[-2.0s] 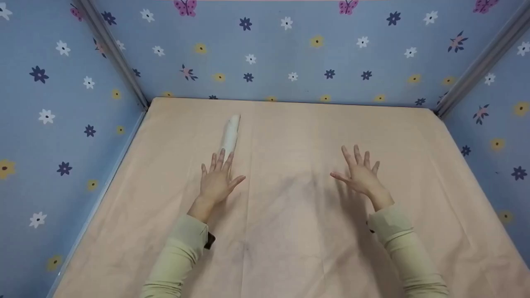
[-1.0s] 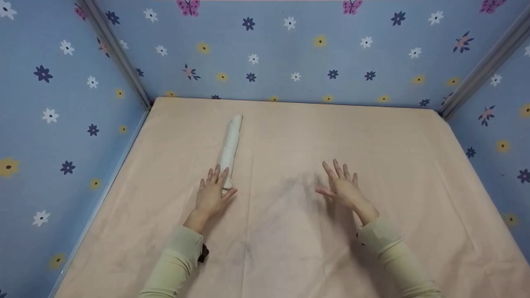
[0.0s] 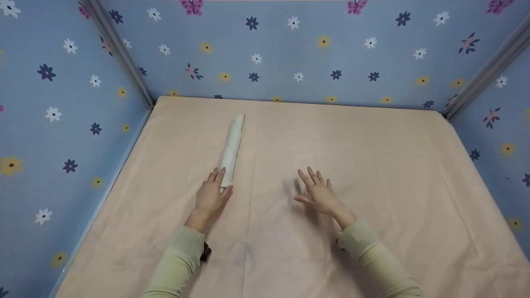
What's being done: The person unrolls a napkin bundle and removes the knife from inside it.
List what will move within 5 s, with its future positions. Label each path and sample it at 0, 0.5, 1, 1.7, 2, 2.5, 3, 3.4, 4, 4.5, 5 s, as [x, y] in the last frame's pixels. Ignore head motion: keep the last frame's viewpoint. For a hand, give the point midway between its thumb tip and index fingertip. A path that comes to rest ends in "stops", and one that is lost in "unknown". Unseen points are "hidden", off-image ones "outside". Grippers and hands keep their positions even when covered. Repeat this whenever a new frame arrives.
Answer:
left hand: [222, 173] [218, 173] [211, 172] [202, 175] [197, 176] [197, 174] [205, 176] [205, 179] stops

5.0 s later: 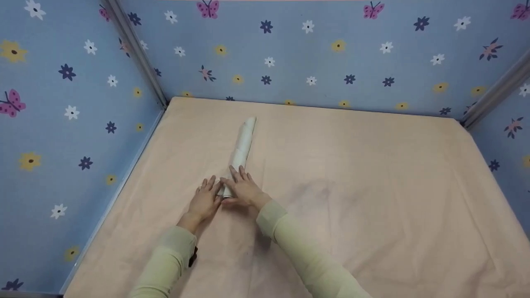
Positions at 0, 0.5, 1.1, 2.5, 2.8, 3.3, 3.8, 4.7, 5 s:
right hand: [216, 186] [218, 186] [223, 186] [237, 189] [238, 189] [234, 184] [227, 180] [228, 177] unknown

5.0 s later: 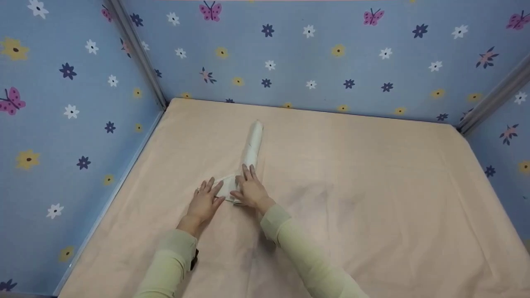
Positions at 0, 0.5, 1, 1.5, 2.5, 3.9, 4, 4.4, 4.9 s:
white cloth napkin: [248, 165] [249, 166] [250, 166] [253, 167] [255, 170] stops

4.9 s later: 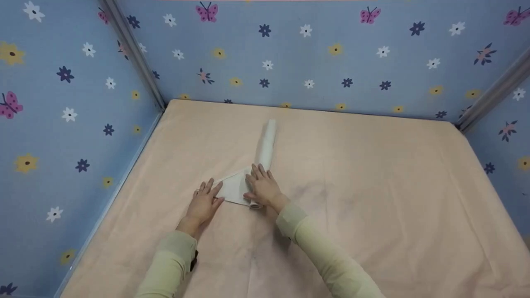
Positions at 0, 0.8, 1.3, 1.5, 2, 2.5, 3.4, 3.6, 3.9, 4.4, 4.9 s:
white cloth napkin: [258, 169] [259, 171] [261, 173] [261, 173] [262, 174] [264, 175] stops
right hand: [239, 181] [246, 183] [250, 183] [252, 182] [257, 182] [262, 182] [270, 184] [271, 184] [269, 182] [261, 181] [257, 184]

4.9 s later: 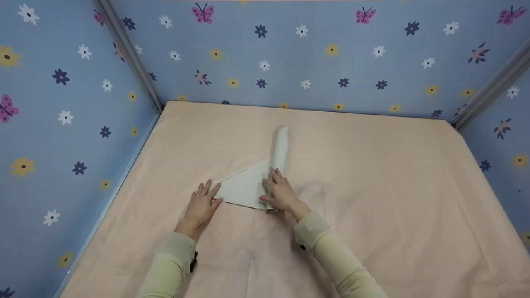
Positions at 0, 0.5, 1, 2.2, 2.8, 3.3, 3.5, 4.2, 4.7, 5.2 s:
right hand: [255, 185] [259, 187] [263, 187] [272, 187] [277, 187] [283, 188] [285, 188] [278, 184] [269, 185] [271, 190]

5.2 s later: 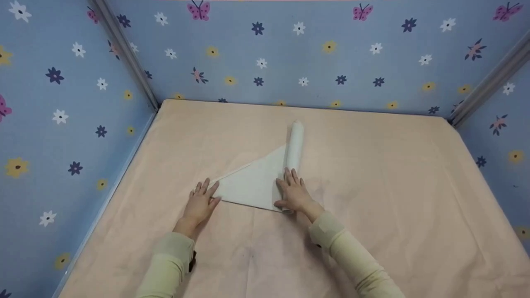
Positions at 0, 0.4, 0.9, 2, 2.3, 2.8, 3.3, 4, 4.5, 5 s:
right hand: [269, 188] [273, 189] [277, 189] [290, 188] [294, 188] [299, 189] [291, 185] [284, 187] [288, 186] [291, 188]

